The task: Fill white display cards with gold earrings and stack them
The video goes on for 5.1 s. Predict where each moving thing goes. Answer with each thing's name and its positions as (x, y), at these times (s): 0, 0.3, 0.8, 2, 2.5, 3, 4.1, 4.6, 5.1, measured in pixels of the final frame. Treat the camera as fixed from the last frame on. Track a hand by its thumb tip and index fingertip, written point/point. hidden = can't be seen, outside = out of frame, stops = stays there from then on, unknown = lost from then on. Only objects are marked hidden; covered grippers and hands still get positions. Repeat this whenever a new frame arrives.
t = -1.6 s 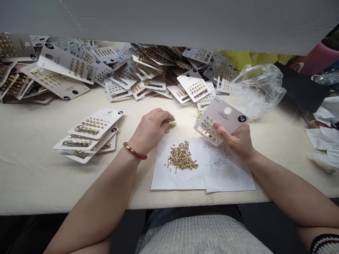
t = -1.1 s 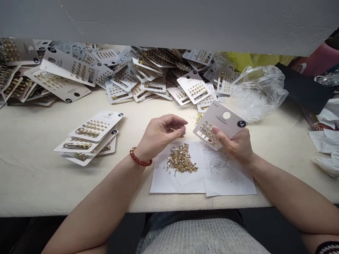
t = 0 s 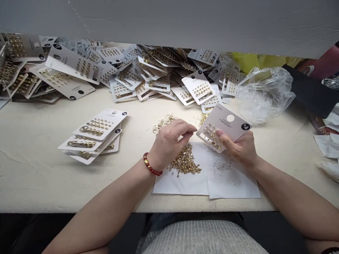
white earring display card: (224, 128) (224, 126) (222, 128) (201, 138) (177, 131) (174, 128) (185, 142) (186, 139) (188, 136)
small white price sticker: hidden hidden hidden hidden (177, 117) (174, 115) (184, 126) (188, 122) (191, 119)
left hand: (192, 132)/(198, 132) (195, 133)/(198, 132) (197, 132)/(197, 133) (203, 139)/(199, 141) (195, 127)/(195, 133) (194, 127)/(192, 133) (194, 130)/(204, 146) unknown
right hand: (216, 131)/(216, 131) (219, 127)/(217, 123) (216, 130)/(212, 128) (217, 159)/(204, 140) (213, 140)/(213, 143) (200, 161)/(201, 165) (211, 138)/(211, 140) (208, 138)/(208, 140) (208, 139)/(208, 140)

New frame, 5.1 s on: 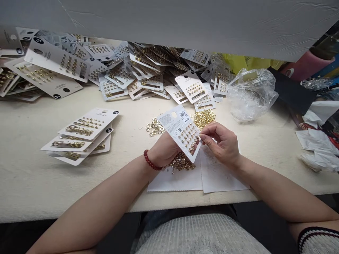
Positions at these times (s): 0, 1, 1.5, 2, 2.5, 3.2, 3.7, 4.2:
white earring display card: (181, 133) (195, 131) (179, 137) (194, 144) (170, 129) (176, 133) (182, 139) (189, 145)
small white price sticker: (184, 116) (181, 120) (180, 121) (174, 118) (168, 114) (176, 119) hidden hidden
left hand: (199, 134)/(195, 134) (201, 140)/(198, 138) (194, 132)/(195, 142) (205, 140)/(196, 142) (183, 128)/(190, 131) (183, 132)/(191, 135) unknown
right hand: (200, 136)/(201, 137) (200, 135)/(199, 136) (203, 135)/(205, 133) (203, 135)/(202, 135) (205, 139)/(207, 142) (206, 136)/(207, 137) (202, 136)/(205, 133) (204, 135)/(205, 137)

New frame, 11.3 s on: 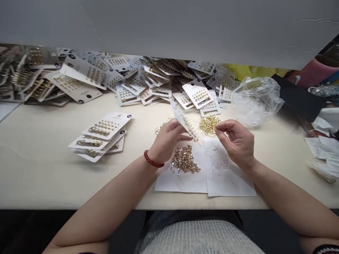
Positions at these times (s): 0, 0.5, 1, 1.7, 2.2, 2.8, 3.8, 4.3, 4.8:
white earring display card: (184, 120) (190, 107) (206, 126) (207, 134) (205, 130) (205, 140) (208, 132) (197, 144) (80, 129)
small white price sticker: (202, 130) (211, 126) (219, 122) (215, 132) (209, 132) (200, 131) hidden hidden hidden
left hand: (193, 124)/(191, 127) (178, 117)/(174, 119) (212, 148)/(215, 151) (212, 139)/(222, 135) (210, 140)/(213, 142) (198, 130)/(199, 131) (147, 187)/(155, 183) (186, 170)/(188, 165) (77, 123)/(70, 130)
right hand: (217, 132)/(216, 128) (218, 132)/(216, 130) (217, 134)/(212, 134) (208, 145)/(221, 152) (209, 148)/(216, 155) (212, 141)/(212, 150) (222, 131)/(219, 139) (214, 144)/(206, 147) (217, 132)/(208, 136)

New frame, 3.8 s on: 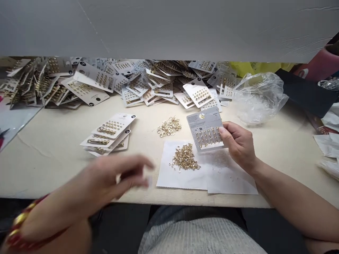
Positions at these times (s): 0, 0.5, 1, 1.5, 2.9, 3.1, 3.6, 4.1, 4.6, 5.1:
white earring display card: (207, 130) (195, 141) (90, 129) (106, 123) stops
white earring display card: (198, 92) (198, 92) (198, 92) (198, 92) (202, 123) (209, 128) (217, 121) (233, 109) (219, 118) (219, 119)
left hand: (147, 182)/(155, 178) (185, 166)/(187, 162) (86, 123)/(81, 130) (193, 105)/(188, 104) (191, 129)/(184, 130) (194, 129)/(190, 132) (179, 126)/(180, 127) (196, 134)/(208, 133) (196, 130)/(195, 135) (194, 131)/(192, 133)
right hand: (221, 129)/(218, 137) (211, 141)/(204, 145) (215, 130)/(207, 134) (217, 128)/(212, 131) (220, 123)/(215, 121) (213, 128)/(211, 123) (221, 122)/(218, 118) (238, 112)/(234, 109) (226, 117)/(222, 113) (224, 119)/(220, 113)

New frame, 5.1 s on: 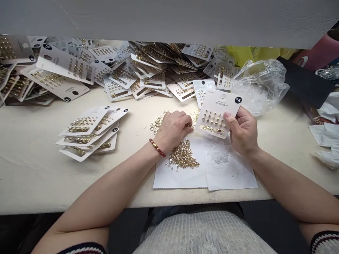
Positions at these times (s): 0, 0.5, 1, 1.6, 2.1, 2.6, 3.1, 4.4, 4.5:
white earring display card: (218, 113) (229, 104) (230, 104) (221, 112) (217, 119) (214, 119) stops
small gold hoop earring: hidden (192, 127) (192, 128) (203, 145) (208, 155) (197, 131) (199, 132) (202, 133) (202, 133)
left hand: (191, 127)/(189, 128) (185, 125)/(187, 127) (189, 128)/(187, 130) (203, 144)/(202, 147) (205, 151)/(205, 157) (196, 131)/(200, 132) (197, 133)/(199, 132) (203, 133)/(198, 137) (202, 132)/(198, 137)
right hand: (225, 113)/(219, 107) (237, 107)/(231, 102) (238, 106)/(234, 103) (228, 112)/(224, 107) (222, 117)/(219, 113) (216, 121)/(216, 121) (218, 118)/(218, 120) (216, 120)/(219, 126) (216, 120)/(218, 126)

